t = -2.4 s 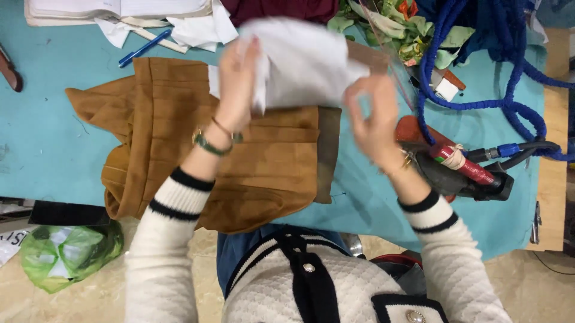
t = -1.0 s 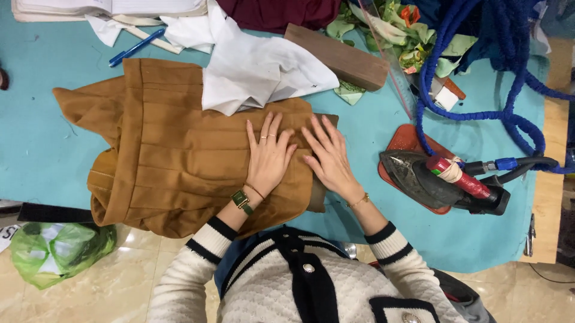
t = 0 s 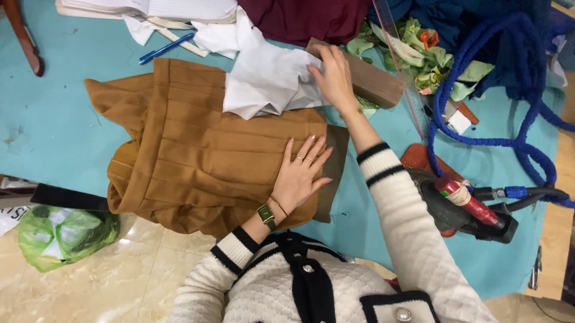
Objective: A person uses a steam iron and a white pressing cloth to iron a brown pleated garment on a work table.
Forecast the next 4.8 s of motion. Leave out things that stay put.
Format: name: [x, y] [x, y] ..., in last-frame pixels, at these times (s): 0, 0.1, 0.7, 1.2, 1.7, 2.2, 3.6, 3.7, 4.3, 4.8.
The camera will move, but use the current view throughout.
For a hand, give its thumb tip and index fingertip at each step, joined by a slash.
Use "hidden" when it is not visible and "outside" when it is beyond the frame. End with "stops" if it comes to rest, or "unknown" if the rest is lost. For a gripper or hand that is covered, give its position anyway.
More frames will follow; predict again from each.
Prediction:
white pressing cloth: [271, 81] [271, 80] [308, 68] [347, 100] [312, 131] [285, 163] stops
steam iron with red handle: [458, 208] [458, 208] [458, 208] [458, 208] [458, 208] [454, 207] [344, 135] [354, 146] [307, 157] [311, 133]
left hand: [332, 179]/[333, 147] [332, 180]/[333, 148] [330, 161]/[330, 129] [311, 52]/[319, 50] [289, 197]/[289, 201] [315, 232]/[312, 225] [262, 232]/[263, 229] stops
right hand: [310, 66]/[313, 47] [302, 69]/[308, 51] [353, 34]/[352, 29] [372, 79]/[364, 58] [395, 155]/[380, 151] [436, 200]/[450, 183] [324, 133]/[347, 115] [335, 145]/[354, 125] [288, 174]/[307, 150] [285, 133]/[302, 108]

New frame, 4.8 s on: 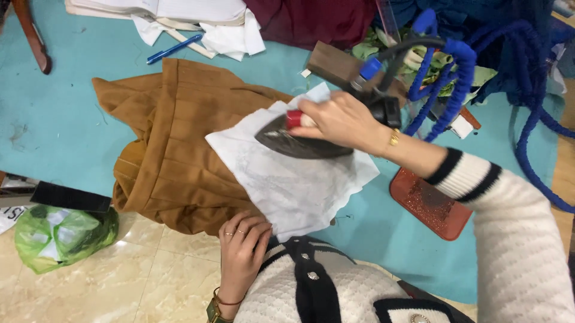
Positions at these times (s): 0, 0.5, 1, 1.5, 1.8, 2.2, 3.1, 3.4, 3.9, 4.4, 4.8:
steam iron with red handle: [322, 131] [366, 175] [289, 133] [307, 154] [286, 126] [342, 138] [355, 138] [374, 181] [454, 208] [461, 209] [461, 209]
brown wooden block: [353, 74] [353, 74] [353, 74] [353, 74] [353, 74] [353, 74] [353, 74] [353, 74] [353, 74] [353, 74] [356, 87]
left hand: [269, 230]/[270, 227] [280, 229]/[280, 224] [272, 228]/[272, 224] [274, 226]/[273, 222] [270, 225]/[270, 222] [275, 226]/[274, 223] [279, 229]/[279, 225] [279, 227]/[279, 219] [301, 236]/[302, 222] [293, 234]/[293, 225] [278, 231]/[278, 221]
right hand: [292, 133]/[309, 108] [343, 191]/[354, 159] [255, 137]/[277, 116] [278, 173]/[301, 148] [257, 136]/[273, 111] [317, 142]/[333, 121] [335, 129]/[352, 117] [357, 186]/[371, 168] [452, 189]/[460, 191] [360, 103]/[367, 71] [342, 105]/[352, 75]

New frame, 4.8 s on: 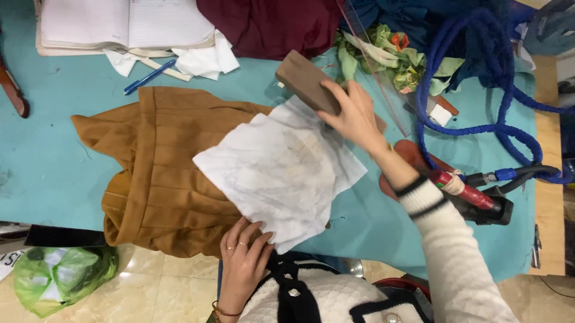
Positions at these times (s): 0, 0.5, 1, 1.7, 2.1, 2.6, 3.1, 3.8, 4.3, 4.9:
white pressing cloth: [280, 173] [280, 173] [280, 173] [280, 173] [280, 173] [275, 172] [279, 173] [368, 105] [355, 107] [355, 107]
brown wooden block: [329, 93] [301, 150] [302, 158] [347, 121] [354, 115] [353, 119] [353, 119] hidden hidden hidden
left hand: [271, 244]/[270, 234] [301, 233]/[301, 196] [295, 230]/[298, 199] [259, 220]/[262, 212] [255, 214]/[256, 205] [238, 219]/[238, 211] [224, 186]/[214, 183] [178, 176]/[160, 158] [158, 150]/[139, 146] [144, 150]/[142, 155]
right hand: [318, 111]/[323, 82] [290, 164]/[292, 137] [294, 180]/[291, 147] [335, 127]/[346, 101] [328, 122]/[337, 105] [307, 134]/[309, 136] [251, 189]/[248, 175] [410, 94]/[432, 71] [283, 161]/[282, 137] [335, 187]/[336, 178]

